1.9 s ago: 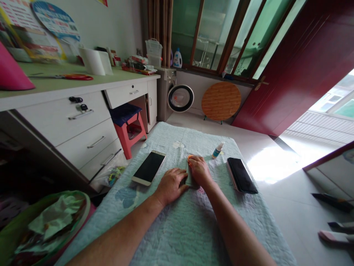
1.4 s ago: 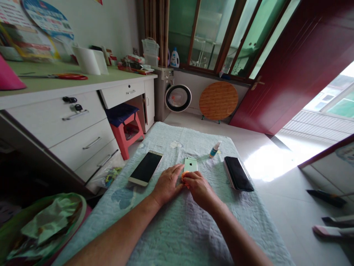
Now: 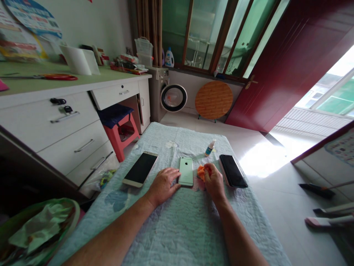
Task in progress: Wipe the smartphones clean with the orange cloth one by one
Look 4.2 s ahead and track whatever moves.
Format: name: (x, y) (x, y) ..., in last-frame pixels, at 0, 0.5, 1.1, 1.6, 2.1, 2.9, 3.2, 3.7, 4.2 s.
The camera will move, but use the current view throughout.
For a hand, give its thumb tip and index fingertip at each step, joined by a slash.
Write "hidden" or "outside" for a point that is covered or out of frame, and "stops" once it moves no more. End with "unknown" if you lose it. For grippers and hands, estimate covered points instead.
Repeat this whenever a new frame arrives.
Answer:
left hand: (180, 185)/(182, 175) (179, 185)/(182, 175) (178, 181)/(184, 175) (180, 185)/(186, 177) (180, 176)/(185, 170) (173, 168)/(175, 166) stops
right hand: (206, 169)/(204, 168) (204, 175)/(200, 171) (193, 179)/(189, 173) (190, 175)/(191, 167) (196, 176)/(193, 168) (178, 189)/(184, 174) (181, 189)/(186, 173) (187, 188)/(189, 171) (186, 187)/(190, 171)

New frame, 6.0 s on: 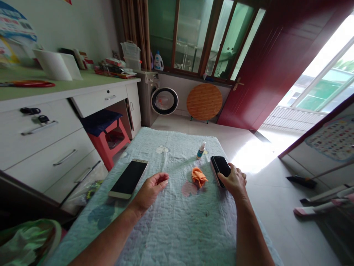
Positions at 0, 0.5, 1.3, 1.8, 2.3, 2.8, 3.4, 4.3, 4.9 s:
orange cloth: (199, 177) (196, 175) (194, 172) (193, 172) (196, 174) (192, 176) (183, 181) (182, 176) (178, 179)
gold smartphone: (129, 177) (129, 178) (132, 175) (148, 175) (164, 186) (169, 191) (177, 188) stops
left hand: (170, 181)/(169, 176) (149, 171)/(144, 159) (140, 176)/(131, 165) (155, 178)/(149, 163) (171, 192)/(167, 174) (163, 215)/(172, 182) (179, 211)/(178, 181) stops
right hand: (221, 173)/(229, 164) (194, 179)/(193, 170) (188, 184)/(188, 177) (188, 184)/(188, 177) (197, 176)/(197, 166) (195, 174)/(194, 172) (191, 180)/(186, 180) (185, 181)/(182, 180) (181, 182)/(177, 184)

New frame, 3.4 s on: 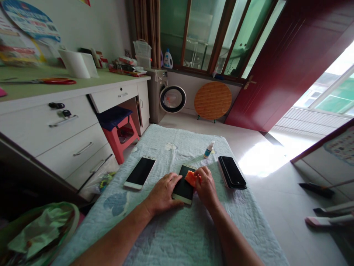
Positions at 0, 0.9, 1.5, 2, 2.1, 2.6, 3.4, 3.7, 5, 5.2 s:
orange cloth: (191, 178) (190, 173) (187, 175) (190, 172) (187, 174) (196, 169) (179, 162) (190, 161) (190, 165) (186, 173)
left hand: (186, 207)/(185, 178) (186, 205)/(184, 179) (187, 205)/(185, 178) (186, 204)/(184, 179) (187, 205)/(184, 179) (182, 201)/(185, 182) (185, 198)/(188, 187) (183, 197)/(187, 185) stops
right hand: (198, 177)/(194, 178) (192, 179)/(189, 177) (188, 179)/(184, 181) (191, 176)/(187, 178) (189, 179)/(185, 181) (196, 170)/(193, 173) (180, 165)/(177, 166) (190, 163)/(188, 167) (192, 167)/(188, 169) (190, 176)/(184, 177)

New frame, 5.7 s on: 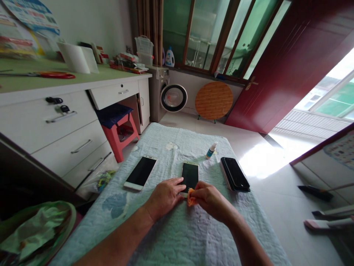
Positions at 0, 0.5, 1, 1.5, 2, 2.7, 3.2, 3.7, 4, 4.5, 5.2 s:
orange cloth: (191, 197) (197, 165) (194, 183) (196, 186) (190, 162) (183, 161) (182, 175) (184, 184) (194, 170) (190, 172) (192, 194)
left hand: (182, 198)/(187, 187) (182, 198)/(187, 188) (182, 198)/(187, 187) (182, 198)/(187, 188) (183, 197)/(188, 187) (184, 197)/(187, 191) (186, 195)/(185, 176) (187, 197)/(185, 171) (186, 198)/(186, 181) stops
right hand: (196, 198)/(191, 204) (199, 167)/(196, 169) (197, 185)/(192, 190) (200, 186)/(195, 192) (192, 163)/(189, 166) (185, 164)/(181, 164) (182, 177)/(179, 180) (186, 185)/(182, 189) (195, 172)/(192, 173) (191, 176)/(188, 177) (196, 194)/(193, 201)

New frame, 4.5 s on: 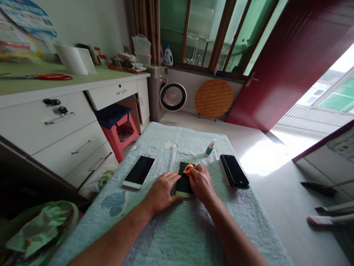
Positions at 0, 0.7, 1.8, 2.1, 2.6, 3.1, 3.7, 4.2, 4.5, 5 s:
orange cloth: (189, 170) (190, 191) (192, 193) (179, 191) (185, 193) (197, 193) (182, 190) (177, 190) (187, 187) (196, 186)
left hand: (185, 200)/(183, 177) (183, 199)/(183, 178) (180, 197)/(184, 178) stops
right hand: (189, 174)/(187, 175) (194, 192)/(191, 199) (195, 194)/(192, 199) (181, 192)/(180, 197) (189, 193)/(185, 199) (200, 195)/(197, 198) (183, 191)/(181, 195) (179, 189)/(178, 194) (189, 188)/(187, 194) (198, 188)/(196, 190)

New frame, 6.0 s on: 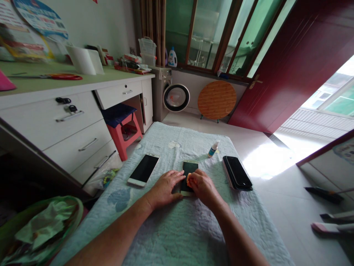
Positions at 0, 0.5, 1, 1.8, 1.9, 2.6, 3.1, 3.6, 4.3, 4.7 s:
orange cloth: (190, 180) (187, 177) (183, 176) (192, 182) (188, 189) (199, 170) (199, 192) (199, 173) (193, 159) (185, 158)
left hand: (185, 198)/(187, 177) (185, 198)/(187, 172) (186, 198)/(184, 170) (189, 198)/(186, 175) stops
right hand: (190, 180)/(189, 185) (187, 177)/(187, 183) (183, 177)/(181, 180) (193, 184)/(189, 186) (189, 190)/(186, 192) (201, 171)/(198, 172) (199, 188)/(201, 195) (198, 174)/(198, 174) (195, 161)/(192, 163) (187, 160)/(184, 162)

